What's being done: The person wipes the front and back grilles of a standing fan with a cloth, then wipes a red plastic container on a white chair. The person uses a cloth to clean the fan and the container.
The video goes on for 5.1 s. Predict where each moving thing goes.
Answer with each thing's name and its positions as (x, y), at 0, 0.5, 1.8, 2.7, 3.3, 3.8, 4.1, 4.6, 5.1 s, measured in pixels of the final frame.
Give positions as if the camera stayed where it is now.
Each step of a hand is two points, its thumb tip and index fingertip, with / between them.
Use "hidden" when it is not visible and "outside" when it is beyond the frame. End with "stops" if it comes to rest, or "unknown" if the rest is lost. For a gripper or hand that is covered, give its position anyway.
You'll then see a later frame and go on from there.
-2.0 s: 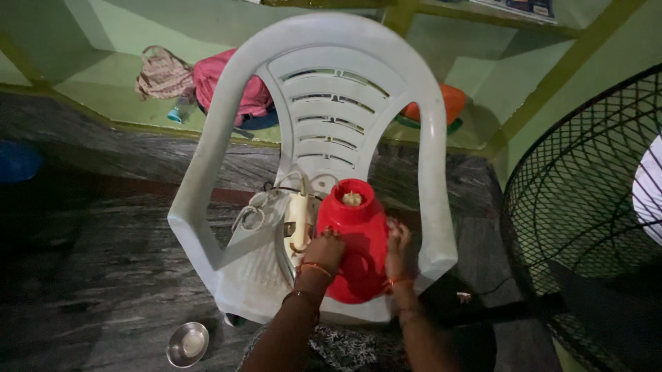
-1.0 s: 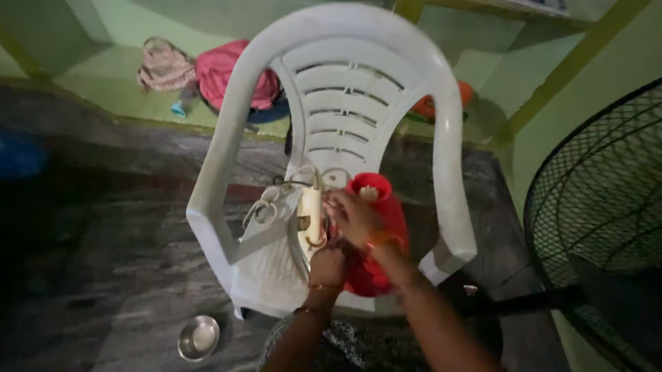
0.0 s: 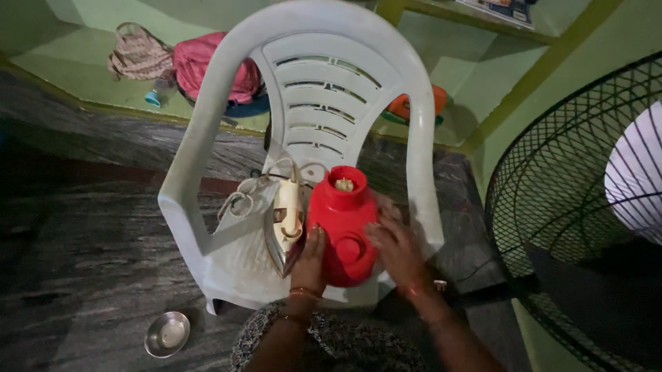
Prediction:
small patterned cloth: (385, 211) (364, 275) (367, 284) (365, 248) (364, 262) (360, 217) (383, 224) (326, 187) (337, 253)
left hand: (319, 262)/(323, 230) (319, 250)/(320, 229) (317, 251)/(319, 230) (317, 249)/(316, 226) (321, 249)/(320, 225) (320, 251)/(324, 223) (322, 244)/(327, 223) (304, 265)/(316, 243) (321, 243)/(321, 221)
right hand: (379, 243)/(369, 230) (367, 282)/(360, 269) (361, 264)/(365, 262) (354, 269)/(367, 239) (353, 276)/(365, 252) (347, 233)/(345, 213) (378, 242)/(377, 227) (330, 210)/(329, 197) (326, 281)/(323, 269)

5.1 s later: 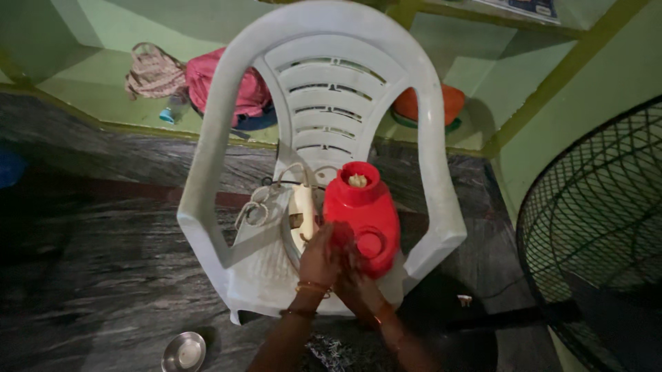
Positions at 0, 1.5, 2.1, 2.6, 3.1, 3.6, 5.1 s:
small patterned cloth: (350, 258) (393, 202) (372, 209) (393, 212) (353, 209) (321, 206) (389, 240)
left hand: (333, 248)/(332, 225) (345, 245)/(342, 233) (350, 242)/(344, 230) (345, 244)/(342, 228) (344, 248)/(341, 229) (340, 274)/(338, 270) (359, 230)/(356, 205)
right hand: (339, 287)/(335, 274) (392, 210)/(390, 194) (379, 225)/(371, 209) (385, 221)/(382, 212) (361, 220)/(357, 215) (323, 231)/(317, 217) (387, 260)/(384, 241)

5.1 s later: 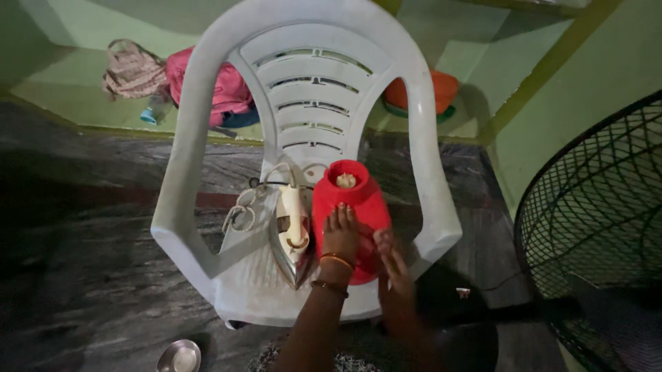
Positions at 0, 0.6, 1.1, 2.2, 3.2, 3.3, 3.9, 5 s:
small patterned cloth: (384, 243) (371, 178) (392, 223) (339, 223) (379, 194) (374, 192) (372, 188) (388, 206)
left hand: (352, 231)/(347, 205) (348, 226)/(342, 204) (347, 226)/(344, 205) (307, 246)/(305, 228) (344, 241)/(331, 209) (342, 243)/(330, 209) (350, 260)/(330, 217) (350, 263)/(329, 219)
right hand: (382, 264)/(379, 244) (368, 179)/(368, 180) (391, 228)/(388, 218) (314, 254)/(310, 229) (380, 212)/(393, 184) (371, 219)/(375, 193) (369, 187)/(367, 171) (386, 199)/(377, 198)

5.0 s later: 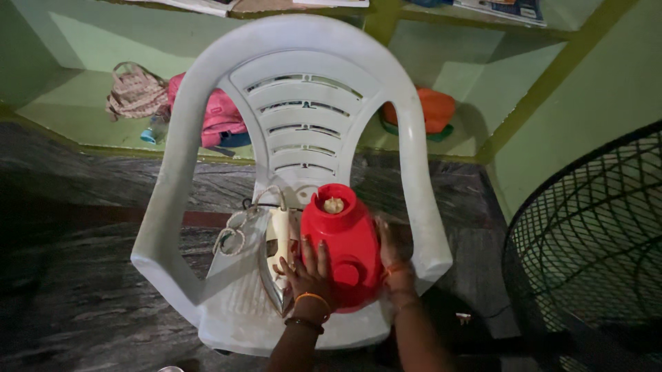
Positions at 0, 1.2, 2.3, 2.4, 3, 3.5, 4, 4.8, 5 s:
small patterned cloth: (381, 226) (307, 229) (347, 229) (348, 233) (373, 259) (355, 256) (357, 231) (354, 234) (354, 227)
left hand: (342, 286)/(321, 241) (303, 297)/(303, 279) (342, 281)/(323, 240) (339, 280)/(323, 239) (352, 282)/(323, 240) (350, 284)/(324, 240) (350, 284)/(323, 240) stops
right hand: (379, 220)/(370, 218) (303, 251)/(298, 235) (354, 235)/(350, 214) (358, 241)/(355, 225) (370, 274)/(385, 250) (369, 281)/(365, 264) (369, 247)/(367, 232) (332, 245)/(337, 229) (357, 242)/(350, 228)

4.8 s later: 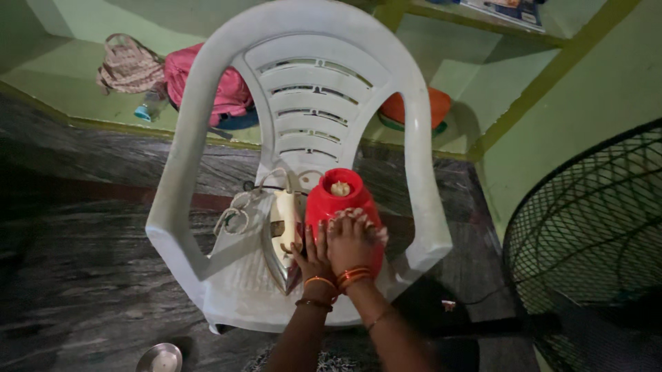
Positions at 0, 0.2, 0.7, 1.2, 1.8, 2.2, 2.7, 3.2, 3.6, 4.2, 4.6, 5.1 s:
small patterned cloth: (358, 221) (359, 214) (362, 225) (364, 250) (406, 265) (365, 228) (375, 256) (323, 241) (393, 278) (382, 264) (336, 271) (325, 212)
left hand: (352, 268)/(329, 226) (352, 266)/(330, 224) (344, 270)/(335, 224) (326, 288)/(330, 247) (327, 291)/(335, 249) (325, 296)/(335, 252) (335, 270)/(339, 253) (295, 290)/(302, 282) (333, 275)/(330, 240) (326, 258)/(322, 234) (316, 276)/(323, 248) (281, 292)/(285, 267)
right hand: (336, 231)/(341, 215) (361, 229)/(355, 215) (368, 247)/(365, 240) (369, 247)/(370, 232) (397, 263)/(395, 251) (348, 253)/(346, 240) (373, 251)/(379, 238) (323, 276)/(317, 262) (395, 289)/(393, 278) (382, 253)/(381, 266) (333, 267)/(337, 270) (308, 232)/(303, 215)

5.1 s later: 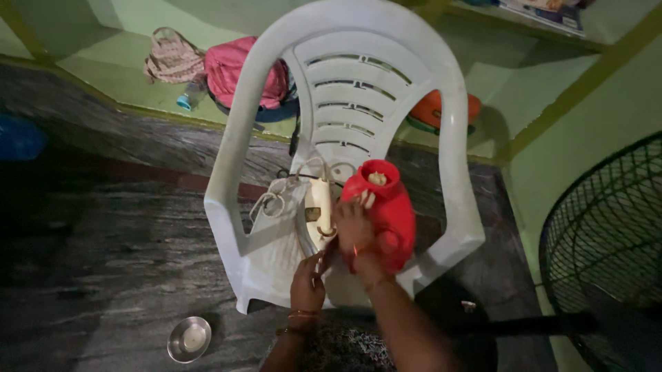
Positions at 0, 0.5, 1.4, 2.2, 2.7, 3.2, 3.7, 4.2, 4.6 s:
small patterned cloth: (360, 203) (356, 265) (397, 211) (418, 233) (376, 200) (355, 191) (415, 192) (404, 194) (403, 210)
left hand: (316, 275)/(320, 252) (334, 273)/(333, 249) (374, 275)/(360, 208) (370, 251)/(363, 212) (365, 248)/(361, 213) (376, 256)/(362, 217) (375, 264)/(367, 214) (368, 249)/(365, 215) (366, 247)/(365, 214)
right hand: (343, 220)/(339, 205) (358, 289)/(349, 274) (393, 215)/(397, 194) (421, 222)/(436, 218) (381, 202)/(381, 189) (363, 209)/(354, 199) (414, 194)/(414, 187) (407, 208)/(402, 188) (409, 229)/(401, 217)

